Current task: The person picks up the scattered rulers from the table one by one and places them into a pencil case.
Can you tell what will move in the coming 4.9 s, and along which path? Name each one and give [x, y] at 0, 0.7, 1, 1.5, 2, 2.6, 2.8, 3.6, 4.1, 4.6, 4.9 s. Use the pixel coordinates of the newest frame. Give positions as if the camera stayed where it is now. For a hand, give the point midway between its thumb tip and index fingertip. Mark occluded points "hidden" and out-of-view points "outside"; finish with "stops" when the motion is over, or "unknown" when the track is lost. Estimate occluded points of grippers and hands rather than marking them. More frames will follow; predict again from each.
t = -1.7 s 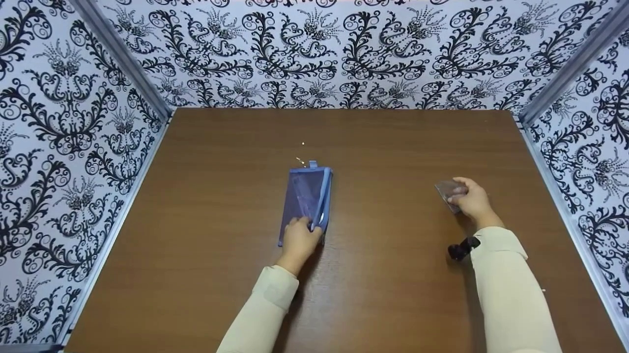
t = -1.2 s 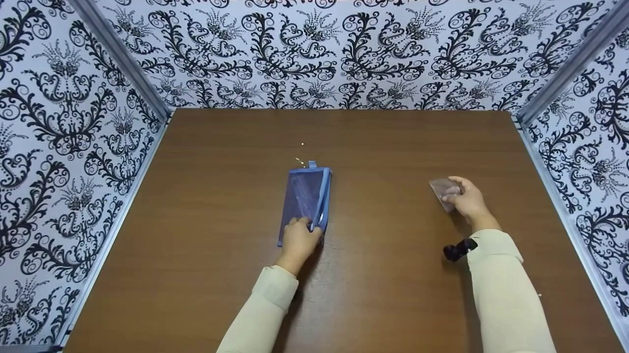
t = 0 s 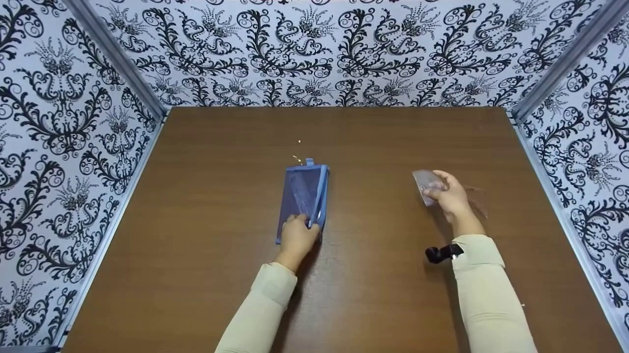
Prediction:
clear plastic protractor: [427, 184] [412, 186] [405, 186] [393, 187] [380, 189] [366, 190] [362, 191] [343, 194] [336, 196] [331, 195] [328, 197]
right hand: [432, 184] [417, 186] [408, 187] [397, 188] [383, 190] [370, 192] [366, 191] [347, 195] [338, 195] [330, 193] [327, 194]

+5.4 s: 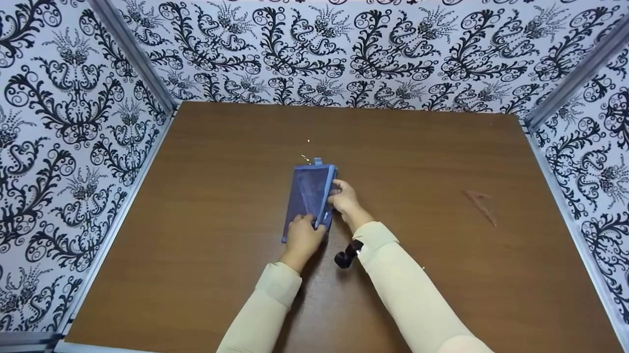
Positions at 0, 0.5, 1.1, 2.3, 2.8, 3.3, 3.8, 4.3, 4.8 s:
right hand: [332, 194] [330, 194] [328, 194] [320, 203] [323, 201] [326, 194] [326, 198] [327, 198] [334, 196]

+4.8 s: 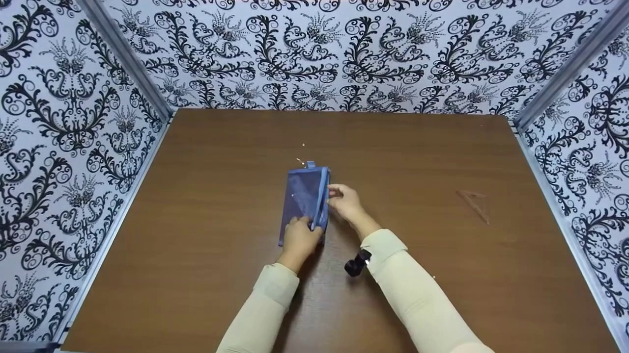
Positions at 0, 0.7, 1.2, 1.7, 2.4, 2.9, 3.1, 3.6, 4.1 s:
right hand: [330, 198] [337, 190] [341, 191] [351, 190] [370, 187] [389, 187] [395, 187] [408, 188] [425, 187]

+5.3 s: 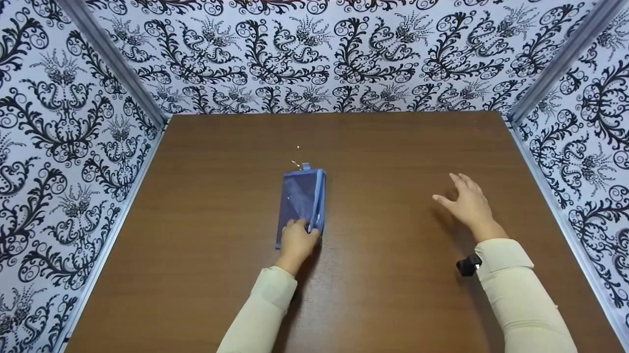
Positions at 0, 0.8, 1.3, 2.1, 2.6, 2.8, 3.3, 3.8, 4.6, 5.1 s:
right hand: [445, 187] [464, 188] [474, 188] [484, 189] [480, 192] [479, 194] [478, 195] [476, 197] [480, 198] [482, 197]

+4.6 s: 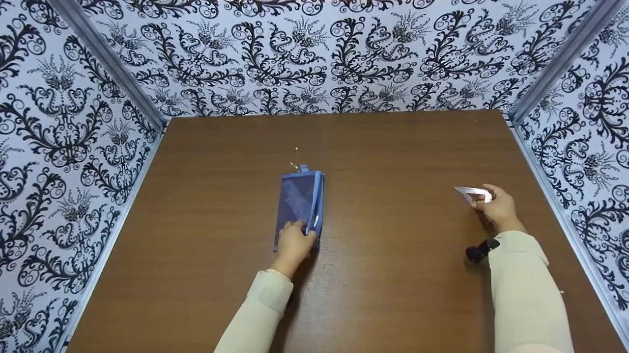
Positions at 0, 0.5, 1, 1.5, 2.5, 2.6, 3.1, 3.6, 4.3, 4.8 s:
clear triangular ruler: [474, 197] [478, 197] [480, 196] [471, 192] [461, 188] [459, 187] [451, 186] [442, 187] [430, 187] [420, 188]
right hand: [480, 199] [483, 198] [486, 197] [477, 194] [469, 188] [467, 188] [460, 187] [451, 187] [438, 187] [427, 187]

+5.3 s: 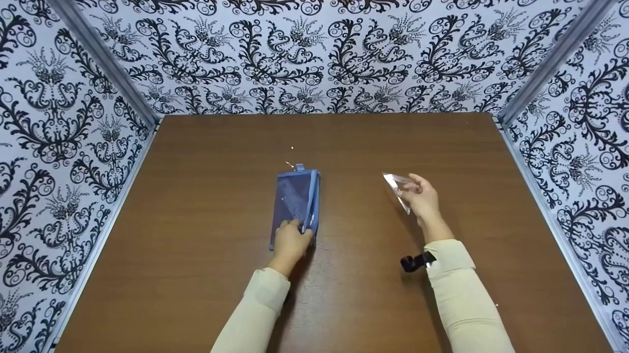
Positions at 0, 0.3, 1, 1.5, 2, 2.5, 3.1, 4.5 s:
clear triangular ruler: [400, 188] [394, 188] [376, 190] [366, 194] [354, 198] [343, 201] [334, 204] [317, 206]
right hand: [406, 186] [399, 187] [382, 189] [371, 193] [358, 197] [347, 201] [336, 204] [317, 207]

